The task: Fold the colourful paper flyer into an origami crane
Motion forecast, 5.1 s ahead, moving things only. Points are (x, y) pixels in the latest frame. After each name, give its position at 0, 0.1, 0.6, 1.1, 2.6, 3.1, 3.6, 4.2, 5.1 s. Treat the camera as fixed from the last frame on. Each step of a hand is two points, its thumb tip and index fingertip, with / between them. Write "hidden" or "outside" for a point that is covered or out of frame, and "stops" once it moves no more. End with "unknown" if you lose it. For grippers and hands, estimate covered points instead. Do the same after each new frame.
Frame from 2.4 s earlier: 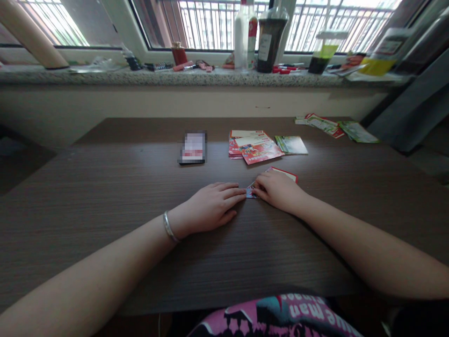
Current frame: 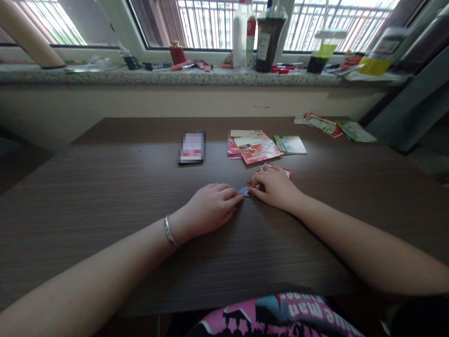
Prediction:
left hand: (237, 208)/(244, 199) (237, 208)/(244, 199) (237, 208)/(243, 198) (236, 207)/(241, 199) (232, 206)/(243, 199) (233, 206)/(242, 199) (226, 206)/(236, 202) stops
right hand: (249, 190)/(255, 190) (248, 190)/(254, 191) (247, 189)/(253, 190) (247, 190)/(254, 190) (247, 192)/(252, 191) (245, 192)/(252, 192) (247, 192)/(253, 192) (246, 194)/(252, 192) (253, 200)/(251, 200)

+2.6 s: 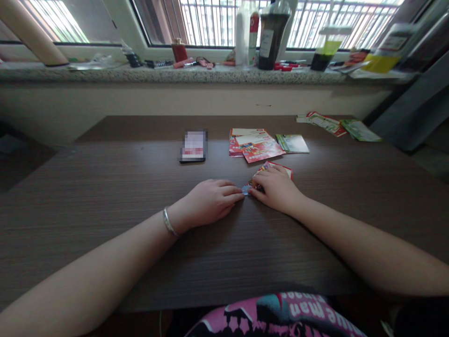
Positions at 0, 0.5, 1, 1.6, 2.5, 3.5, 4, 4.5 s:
left hand: (234, 204)/(245, 197) (235, 204)/(244, 197) (228, 204)/(238, 200) (230, 202)/(246, 197) (229, 204)/(244, 199) (239, 207)/(243, 198) (239, 206)/(242, 198) (230, 203)/(234, 202)
right hand: (249, 190)/(254, 189) (248, 189)/(254, 190) (249, 190)/(255, 190) (248, 192)/(255, 190) (256, 198)/(253, 198) (249, 188)/(252, 188) stops

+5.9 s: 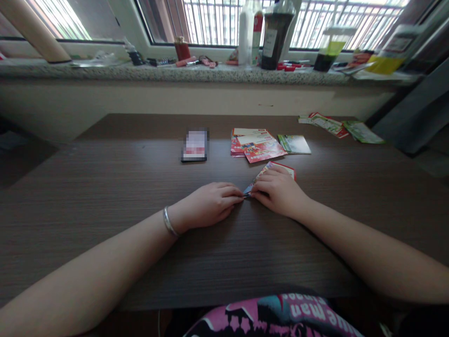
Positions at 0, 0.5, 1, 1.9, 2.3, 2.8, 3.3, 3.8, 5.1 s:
colourful folded paper flyer: (263, 179) (263, 178) (263, 178) (264, 178) (264, 178) (257, 179) (255, 179) (254, 179) (251, 174)
right hand: (252, 194)/(254, 195) (251, 191)/(252, 191) (249, 190)/(253, 189) (250, 191)/(255, 190) (251, 190)/(254, 190) (255, 186)/(255, 183) (260, 184)/(259, 182) (257, 183)/(260, 178) (251, 200)/(242, 198)

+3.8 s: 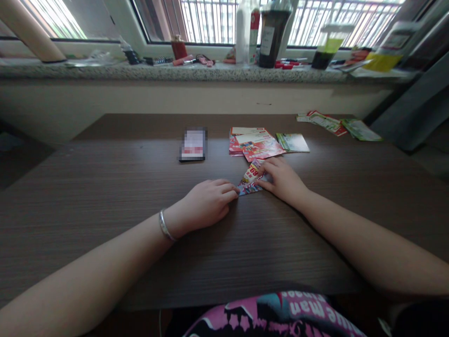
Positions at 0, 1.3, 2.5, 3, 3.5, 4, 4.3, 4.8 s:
left hand: (229, 204)/(238, 200) (227, 204)/(237, 201) (223, 204)/(239, 202) (226, 205)/(238, 203) (233, 202)/(239, 197) (230, 201)/(238, 197) (220, 202)/(233, 201) (216, 203)/(230, 204)
right hand: (256, 182)/(260, 176) (251, 199)/(242, 196) (280, 180)/(272, 184) (283, 177)/(280, 182) (260, 194)/(249, 193) stops

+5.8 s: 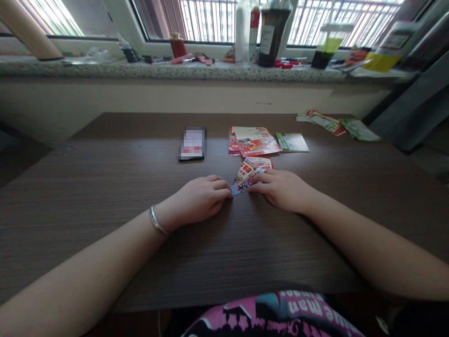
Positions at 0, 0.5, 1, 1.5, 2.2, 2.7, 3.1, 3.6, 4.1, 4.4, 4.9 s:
colourful folded paper flyer: (250, 174) (250, 176) (247, 184) (244, 191) (243, 194) (242, 195) (245, 187) (245, 187) (242, 179) stops
left hand: (223, 200)/(232, 200) (223, 202)/(228, 203) (232, 203)/(244, 191) (234, 214)/(244, 190) (233, 206)/(237, 187) (231, 205)/(236, 174) (222, 189)/(233, 168) (222, 188)/(224, 183) (218, 185)/(215, 186) (218, 185)/(214, 187) (223, 187)/(209, 189)
right hand: (261, 191)/(247, 191) (275, 181)/(276, 184) (263, 178)/(264, 174) (260, 182)/(252, 175) (260, 187)/(261, 191) (257, 204)/(245, 183) (259, 204)/(253, 181) (265, 195)/(260, 188) (264, 185)/(261, 184) (263, 182)/(265, 185) (257, 187)/(254, 176)

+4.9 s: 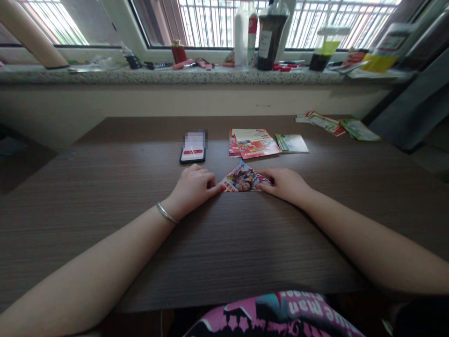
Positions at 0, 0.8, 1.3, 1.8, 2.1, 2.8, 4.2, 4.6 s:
left hand: (224, 187)/(210, 189) (221, 183)/(223, 168) (223, 184)/(228, 176) (225, 192)/(232, 187) (228, 198)/(236, 187) (233, 206)/(234, 206) (232, 190)/(228, 198) (229, 190)/(225, 193)
right hand: (257, 186)/(254, 176) (262, 184)/(256, 174) (263, 184)/(259, 182) (260, 190)/(257, 191) (258, 195)/(255, 192) (258, 197)/(254, 194) (253, 198)/(252, 199) (255, 195)/(248, 194)

